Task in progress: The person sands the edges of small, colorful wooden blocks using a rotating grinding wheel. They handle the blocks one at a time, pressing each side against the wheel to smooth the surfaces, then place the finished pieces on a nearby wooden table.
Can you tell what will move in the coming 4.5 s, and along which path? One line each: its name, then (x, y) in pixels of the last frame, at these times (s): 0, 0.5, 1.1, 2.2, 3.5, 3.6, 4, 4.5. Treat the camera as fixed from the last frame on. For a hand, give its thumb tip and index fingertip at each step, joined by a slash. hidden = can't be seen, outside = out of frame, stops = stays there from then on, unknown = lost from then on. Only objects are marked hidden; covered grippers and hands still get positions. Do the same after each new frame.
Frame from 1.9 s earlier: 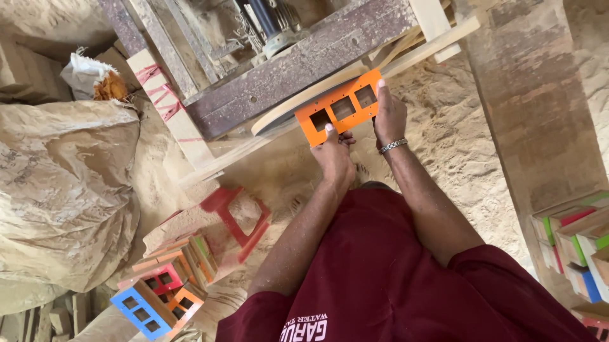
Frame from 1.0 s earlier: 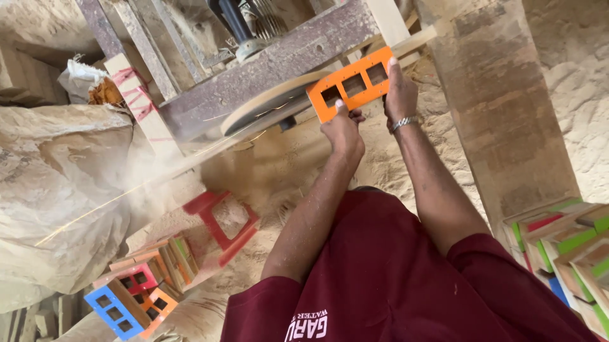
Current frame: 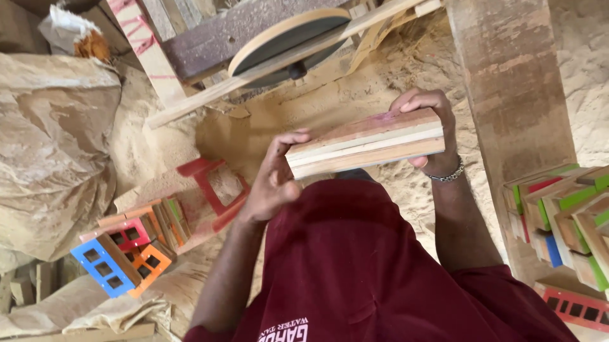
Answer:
orange wooden block with three square holes: (365, 144) (363, 154) (356, 146) (270, 94) (347, 92) (325, 93) (278, 98) (293, 86)
left hand: (306, 192)/(307, 136) (334, 168)/(324, 160) (342, 182)/(329, 144) (255, 89)/(263, 96) (335, 119)/(325, 90) (315, 116)/(312, 96) (261, 89)/(274, 97) (278, 76)/(286, 88)
right hand: (415, 164)/(408, 105) (391, 172)/(389, 119) (363, 157)/(372, 123) (275, 76)/(282, 102) (361, 107)/(356, 81) (340, 104)/(337, 86) (284, 81)/(279, 97) (301, 67)/(298, 91)

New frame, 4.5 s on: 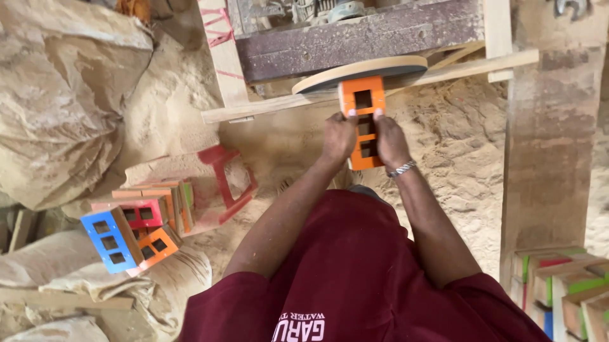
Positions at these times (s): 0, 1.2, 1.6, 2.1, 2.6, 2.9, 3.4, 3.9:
orange wooden block with three square holes: (365, 123) (356, 164) (315, 117) (313, 106) (383, 93) (417, 84) (466, 85) (411, 137)
left hand: (354, 111)/(356, 122) (330, 167)/(325, 152) (297, 126)/(293, 118) (299, 118)/(295, 109) (366, 106)/(361, 98) (400, 99)/(393, 93) (443, 100)/(435, 94) (383, 154)/(379, 133)
right hand: (381, 109)/(367, 129) (392, 154)/(391, 135) (356, 113)/(344, 129) (358, 95)/(346, 114) (435, 78)/(418, 100) (471, 71)/(452, 90) (521, 80)/(494, 98) (470, 146)/(445, 126)

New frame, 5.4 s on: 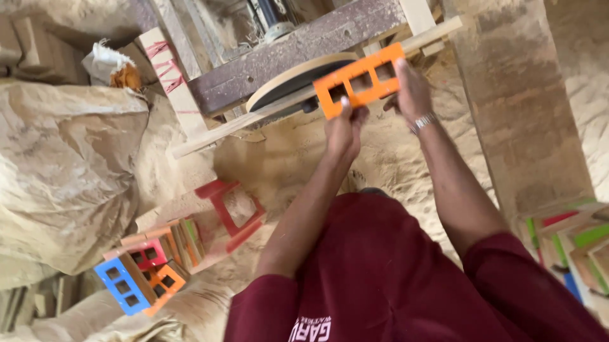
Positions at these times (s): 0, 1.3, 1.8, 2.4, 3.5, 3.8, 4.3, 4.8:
orange wooden block with three square holes: (361, 81) (299, 139) (325, 127) (367, 106) (295, 123) (278, 103) (292, 94) (343, 67)
left hand: (344, 102)/(353, 101) (284, 131)/(292, 134) (309, 119)/(307, 126) (352, 97)/(353, 107) (276, 133)/(284, 129) (263, 110)/(273, 112) (277, 102)/(286, 104) (331, 72)/(339, 79)
right hand: (401, 62)/(388, 79) (299, 115)/(304, 127) (328, 105)/(331, 125) (373, 81)/(364, 95) (332, 112)/(317, 114) (308, 95)/(302, 102) (324, 84)/(317, 92) (380, 53)/(367, 63)

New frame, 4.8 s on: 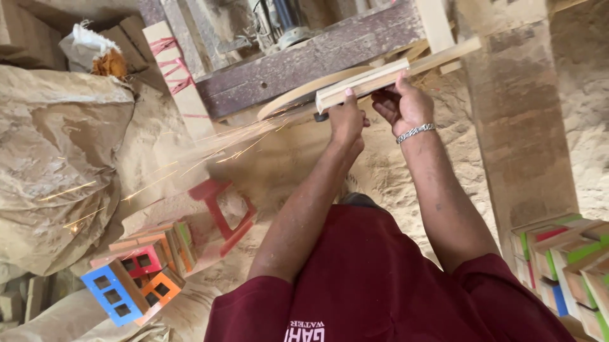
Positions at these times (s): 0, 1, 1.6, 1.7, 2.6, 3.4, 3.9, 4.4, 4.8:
orange wooden block with three square holes: (363, 85) outside outside outside outside hidden hidden hidden hidden
blue wooden block with three square holes: (112, 295) (112, 295) (112, 295) (112, 295) (112, 295) (112, 295) (119, 321) (182, 316) (327, 248)
left hand: (350, 89)/(356, 95) (495, 252)/(504, 236) (470, 224)/(470, 222) (475, 223)/(474, 221) (423, 215)/(422, 212) (162, 273)/(143, 276) (140, 308)/(128, 316) (200, 311)/(205, 305) (325, 236)/(333, 237)
right hand: (404, 74)/(389, 82) (595, 280)/outside outside outside outside (379, 237)/(379, 219) (351, 238)/(350, 221) (344, 234)/(336, 217) (348, 239)/(346, 215)

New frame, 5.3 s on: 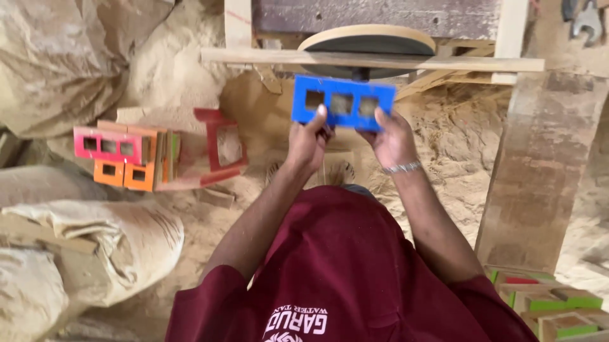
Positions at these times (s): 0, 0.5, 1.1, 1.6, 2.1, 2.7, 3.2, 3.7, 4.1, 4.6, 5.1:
blue wooden block with three square holes: (343, 104) (326, 67) (365, 47) (410, 60) (454, 76) (415, 133) (334, 59) (348, 53) (384, 52) (426, 63) (421, 139)
left hand: (323, 109)/(321, 106) (310, 79)/(314, 81) (350, 66)/(349, 66) (389, 74)/(387, 76) (417, 109)/(415, 103) (372, 151)/(372, 124) (318, 73)/(322, 77) (329, 70)/(336, 74) (370, 73)/(370, 76) (412, 79)/(408, 81) (384, 155)/(378, 122)
right hand: (379, 112)/(371, 102) (369, 67)/(354, 90) (410, 50)/(393, 73) (443, 67)/(422, 90) (500, 86)/(477, 91) (460, 163)/(451, 122) (376, 60)/(362, 80) (387, 53)/(371, 77) (428, 53)/(411, 76) (472, 60)/(450, 81) (423, 138)/(442, 126)

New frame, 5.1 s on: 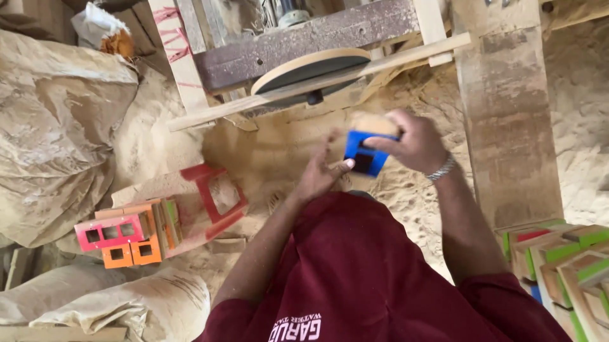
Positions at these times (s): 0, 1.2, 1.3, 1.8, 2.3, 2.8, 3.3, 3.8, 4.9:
blue wooden block with three square holes: (369, 145) (312, 106) (318, 105) (349, 98) (380, 89) (359, 135) (289, 112) (302, 103) (374, 91)
left hand: (348, 164)/(334, 135) (301, 102)/(307, 110) (307, 99)/(310, 108) (338, 91)/(340, 102) (370, 80)/(367, 92) (349, 156)/(339, 126) (277, 109)/(286, 113) (291, 98)/(296, 110) (366, 87)/(363, 95)
right hand: (373, 143)/(388, 125) (323, 94)/(320, 110) (330, 93)/(329, 110) (362, 88)/(357, 97) (397, 74)/(385, 87) (373, 143)/(373, 121) (299, 101)/(297, 112) (312, 90)/(311, 105) (386, 82)/(380, 90)

